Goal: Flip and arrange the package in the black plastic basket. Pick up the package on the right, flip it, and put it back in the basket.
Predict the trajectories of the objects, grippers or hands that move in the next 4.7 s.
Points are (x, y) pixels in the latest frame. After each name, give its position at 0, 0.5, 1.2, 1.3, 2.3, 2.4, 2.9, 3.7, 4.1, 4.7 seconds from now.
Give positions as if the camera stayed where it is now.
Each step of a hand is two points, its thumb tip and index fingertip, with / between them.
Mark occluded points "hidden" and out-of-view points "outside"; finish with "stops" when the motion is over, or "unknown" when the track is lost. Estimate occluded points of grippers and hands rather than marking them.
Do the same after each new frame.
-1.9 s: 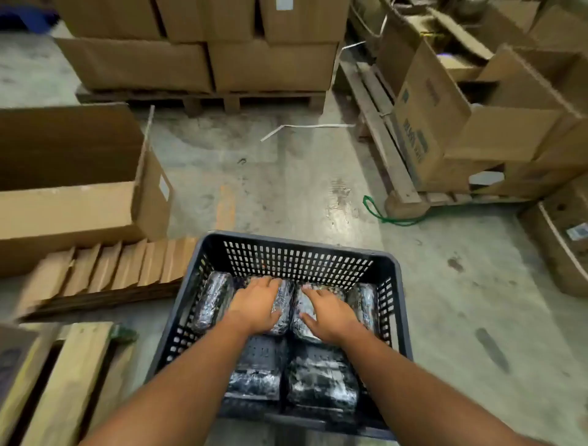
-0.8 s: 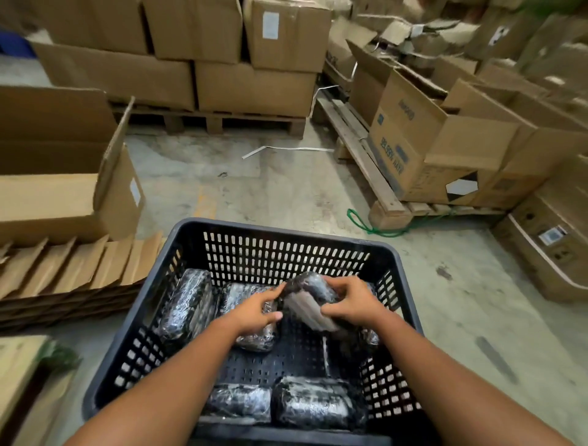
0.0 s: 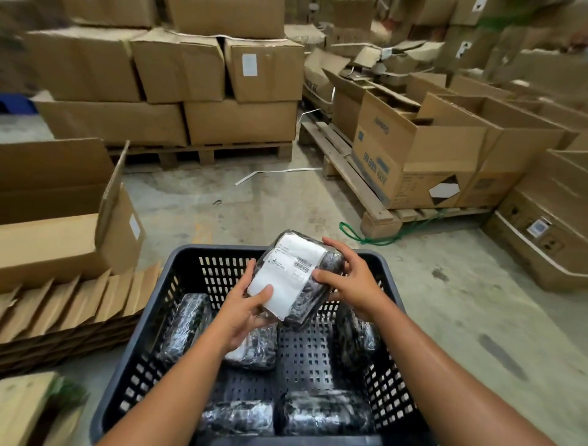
black plastic-wrapped package with white label: (294, 279) (306, 310) (308, 336) (309, 337) (312, 339) (312, 339) (311, 366) stops
black plastic-wrapped package with white label: (356, 336) (356, 336) (356, 336) (356, 336) (348, 327) (346, 325) (340, 306) (305, 316) (313, 323) (312, 327)
left hand: (275, 290)/(257, 260) (297, 323)/(288, 277) (309, 350)/(301, 303) (307, 352)/(302, 304) (297, 375)/(302, 315) (298, 376)/(303, 316) (347, 352)/(335, 283) (302, 323)/(276, 275) (306, 366)/(288, 284) (303, 359)/(290, 298)
right hand: (312, 276)/(320, 240) (322, 291)/(317, 263) (315, 372)/(323, 306) (317, 369)/(326, 311) (333, 314)/(343, 283) (334, 318)/(339, 285) (336, 284)/(343, 269) (319, 358)/(331, 280) (322, 359)/(334, 281) (322, 355)/(329, 294)

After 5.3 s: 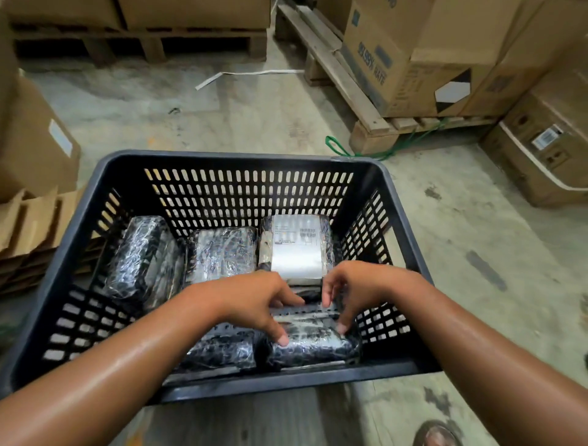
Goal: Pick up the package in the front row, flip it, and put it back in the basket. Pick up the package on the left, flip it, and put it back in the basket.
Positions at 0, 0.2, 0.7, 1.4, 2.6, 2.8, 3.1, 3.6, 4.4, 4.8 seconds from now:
black plastic-wrapped package with white label: (312, 340) (307, 341) (303, 307) (307, 222) (293, 226) (292, 227) (289, 232) (285, 234) stops
black plastic-wrapped package with white label: (221, 257) (221, 257) (221, 257) (221, 257) (221, 257) (221, 257) (221, 257) (209, 261) (188, 239) (196, 226)
black plastic-wrapped package with white label: (144, 261) (144, 261) (144, 261) (144, 261) (144, 261) (144, 261) (144, 261) (156, 278) (148, 281) (134, 255)
left hand: (287, 345)/(303, 297) (277, 369)/(288, 328) (273, 314)/(301, 280) (288, 272)/(287, 162) (290, 277)/(272, 197) (292, 277)/(271, 197) (262, 275)/(249, 203) (157, 288)/(163, 213) (158, 288)/(151, 212) (191, 248)/(177, 164)
right hand: (339, 334)/(328, 309) (338, 362)/(324, 323) (332, 316)/(329, 286) (336, 207)/(342, 164) (307, 272)/(317, 192) (306, 271)/(316, 194) (298, 265)/(301, 195) (201, 281)/(192, 235) (202, 250)/(187, 214) (235, 202)/(211, 170)

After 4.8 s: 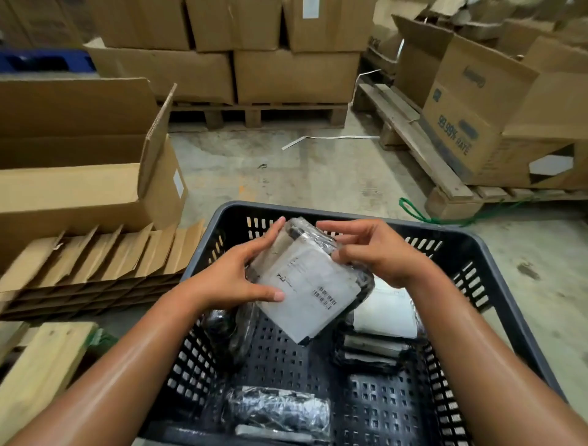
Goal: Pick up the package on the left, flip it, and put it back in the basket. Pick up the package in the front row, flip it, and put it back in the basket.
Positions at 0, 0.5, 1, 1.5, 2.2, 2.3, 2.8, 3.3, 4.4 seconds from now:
black plastic-wrapped package with white label: (308, 280) (298, 256) (295, 285) (298, 310) (303, 308) (303, 309) (298, 332) stops
black plastic-wrapped package with white label: (230, 329) (230, 329) (230, 329) (230, 329) (230, 329) (230, 329) (232, 312) (248, 304) (294, 291)
left hand: (286, 297)/(284, 219) (281, 264)/(258, 210) (269, 341)/(274, 245) (273, 335)/(292, 279) (273, 345)/(280, 290) (275, 328)/(282, 291) (231, 276)/(250, 265) (233, 269)/(259, 261) (284, 294)/(270, 241)
right hand: (332, 259)/(314, 228) (308, 315)/(324, 212) (304, 327)/(311, 242) (308, 340)/(310, 283) (317, 337)/(329, 322) (314, 335)/(327, 321) (244, 350)/(230, 297) (240, 344)/(242, 301) (301, 312)/(316, 237)

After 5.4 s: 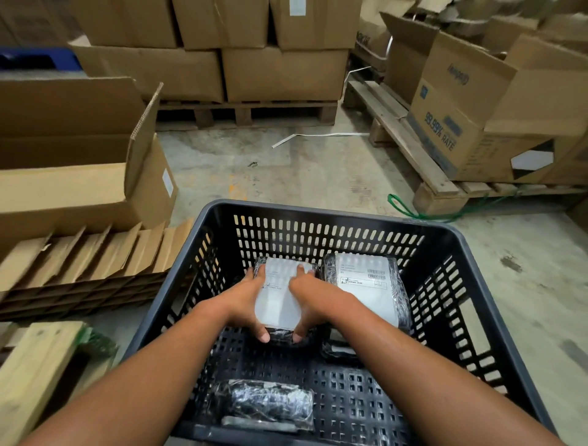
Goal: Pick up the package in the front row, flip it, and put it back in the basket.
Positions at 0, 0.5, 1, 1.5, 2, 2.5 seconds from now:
black plastic-wrapped package with white label: (264, 406) (264, 406) (266, 388) (282, 338) (291, 279) (283, 282)
left hand: (268, 344)/(267, 265) (249, 354)/(269, 301) (222, 410)/(261, 357) (248, 327)/(280, 281) (269, 270)/(270, 222) (278, 314)/(265, 249)
right hand: (296, 339)/(294, 283) (306, 345)/(293, 310) (299, 383)/(279, 367) (307, 321)/(293, 294) (317, 245)/(314, 229) (286, 323)/(302, 252)

